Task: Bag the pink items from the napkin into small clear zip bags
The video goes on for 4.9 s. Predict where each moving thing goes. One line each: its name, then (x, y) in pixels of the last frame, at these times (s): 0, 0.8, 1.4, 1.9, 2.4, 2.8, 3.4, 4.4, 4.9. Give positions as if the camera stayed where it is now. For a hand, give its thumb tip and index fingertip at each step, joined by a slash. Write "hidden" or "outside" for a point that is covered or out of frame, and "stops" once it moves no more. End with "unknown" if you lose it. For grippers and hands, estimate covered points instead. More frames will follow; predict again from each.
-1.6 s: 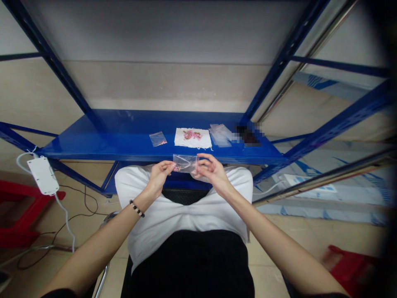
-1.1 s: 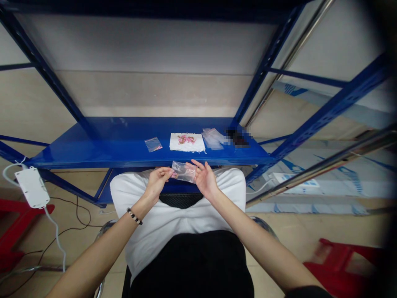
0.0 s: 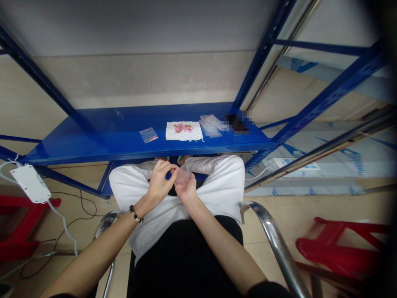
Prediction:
small clear zip bag: (182, 176) (184, 174) (185, 176) (186, 177) (183, 169) (178, 159) stops
small pink pieces: (181, 181) (182, 181) (183, 181) (184, 181) (185, 182) (183, 156) (181, 125) stops
left hand: (178, 169)/(180, 170) (179, 171)/(186, 162) (180, 174)/(185, 161) (185, 178)/(183, 182) (178, 170)/(177, 176) (172, 161)/(175, 166) (172, 159)/(174, 164) (170, 159)/(171, 163) (169, 158)/(170, 162)
right hand: (188, 172)/(180, 167) (188, 173)/(184, 168) (189, 172)/(184, 170) (192, 171)/(187, 174) (189, 169)/(186, 171) (191, 151)/(194, 157) (176, 122)/(178, 124) (181, 108)/(178, 114) (185, 106)/(180, 113)

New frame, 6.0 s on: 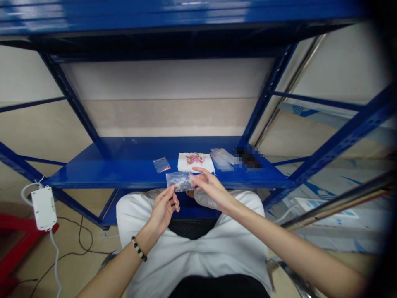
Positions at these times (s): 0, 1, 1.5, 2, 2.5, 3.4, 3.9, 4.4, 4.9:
small clear zip bag: (179, 181) (222, 157) (222, 158) (222, 158) (222, 158) (222, 158) (222, 158) (222, 158) hidden
small clear zip bag: (161, 165) (161, 165) (161, 165) (161, 165) (161, 165) (161, 164) (161, 177) (187, 194) (191, 206)
left hand: (174, 188)/(178, 187) (183, 201)/(185, 194) (188, 207)/(183, 206) (184, 217)/(181, 215) (180, 217)/(174, 214) (174, 206)/(173, 201) (171, 201)/(170, 195) (186, 199)/(185, 190) (190, 202)/(189, 203)
right hand: (193, 175)/(192, 168) (227, 149)/(222, 147) (195, 282)/(203, 287) (198, 259)/(204, 255) (199, 254)/(203, 247) (170, 180)/(162, 175) (166, 189)/(162, 190) (188, 205)/(195, 200) (196, 199)/(195, 202)

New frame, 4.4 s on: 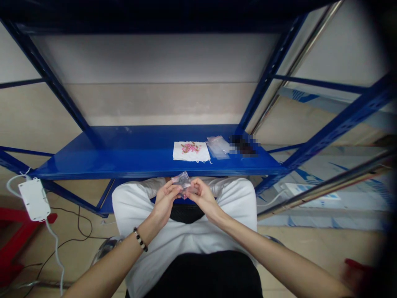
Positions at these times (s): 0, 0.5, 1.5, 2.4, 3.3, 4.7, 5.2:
small clear zip bag: (183, 183) (187, 194) (189, 200) (185, 192) (188, 186) (192, 197) (193, 193)
small pink pieces: hidden hidden hidden hidden (180, 191) (190, 200) (189, 204)
left hand: (182, 187)/(181, 178) (186, 190)/(185, 192) (190, 195)/(191, 203) (188, 201)/(188, 207) (180, 185)/(181, 186) (187, 195)/(189, 195) (186, 194)/(193, 192)
right hand: (184, 193)/(191, 188) (192, 187)/(191, 190) (189, 202)/(191, 203) (194, 198)/(188, 188) (194, 194)/(194, 171) (200, 190)/(190, 191) (199, 188)/(193, 186)

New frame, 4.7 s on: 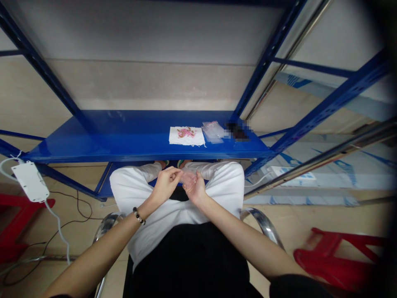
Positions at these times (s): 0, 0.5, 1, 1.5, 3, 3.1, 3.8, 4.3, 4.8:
small clear zip bag: (188, 177) (189, 173) (185, 178) (184, 178) (167, 153) (168, 153) (170, 154) (167, 152) (211, 130)
small pink pieces: (186, 179) (184, 182) (183, 186) hidden (189, 129) (189, 129) (189, 131) hidden hidden
left hand: (183, 173)/(185, 174) (182, 172)/(188, 170) (183, 173)/(187, 174) (182, 171)/(184, 176) (164, 159)/(165, 162) (165, 158)/(166, 162) (166, 159)/(168, 163) (167, 158)/(168, 159) (184, 169)/(185, 173)
right hand: (195, 171)/(185, 171) (194, 169)/(189, 166) (191, 176)/(186, 174) (188, 177)/(186, 176) (186, 125)/(193, 127) (185, 126)/(190, 126) (189, 126)/(186, 127) (185, 124)/(181, 130) (215, 124)/(212, 124)

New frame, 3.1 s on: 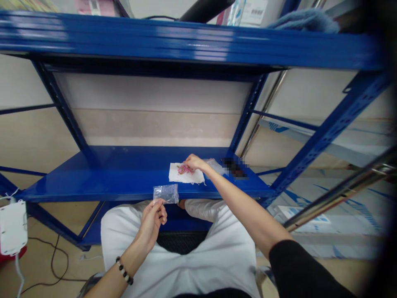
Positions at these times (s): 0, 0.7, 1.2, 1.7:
small clear zip bag: (166, 194) (168, 195) (164, 192) (208, 169)
left hand: (162, 200)/(163, 204) (164, 201)/(165, 204) (164, 200)/(165, 200) (182, 213)/(184, 217)
right hand: (183, 164)/(188, 164) (187, 163)/(184, 164) (183, 165)/(179, 169) (211, 164)/(209, 163)

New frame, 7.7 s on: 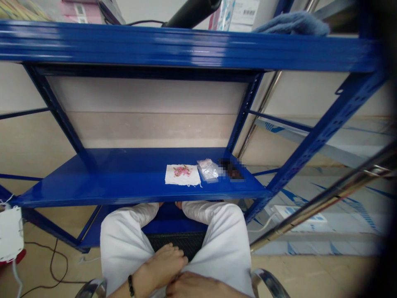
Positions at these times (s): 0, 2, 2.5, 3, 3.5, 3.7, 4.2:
small clear zip bag: (208, 170) (206, 167) (179, 241) (178, 230) (174, 234) stops
left hand: (181, 269)/(183, 268) (180, 249)/(183, 244) (165, 204)/(178, 219) (183, 231)/(186, 233) (182, 244)/(179, 234) (182, 245)/(182, 235) (179, 247)/(179, 234)

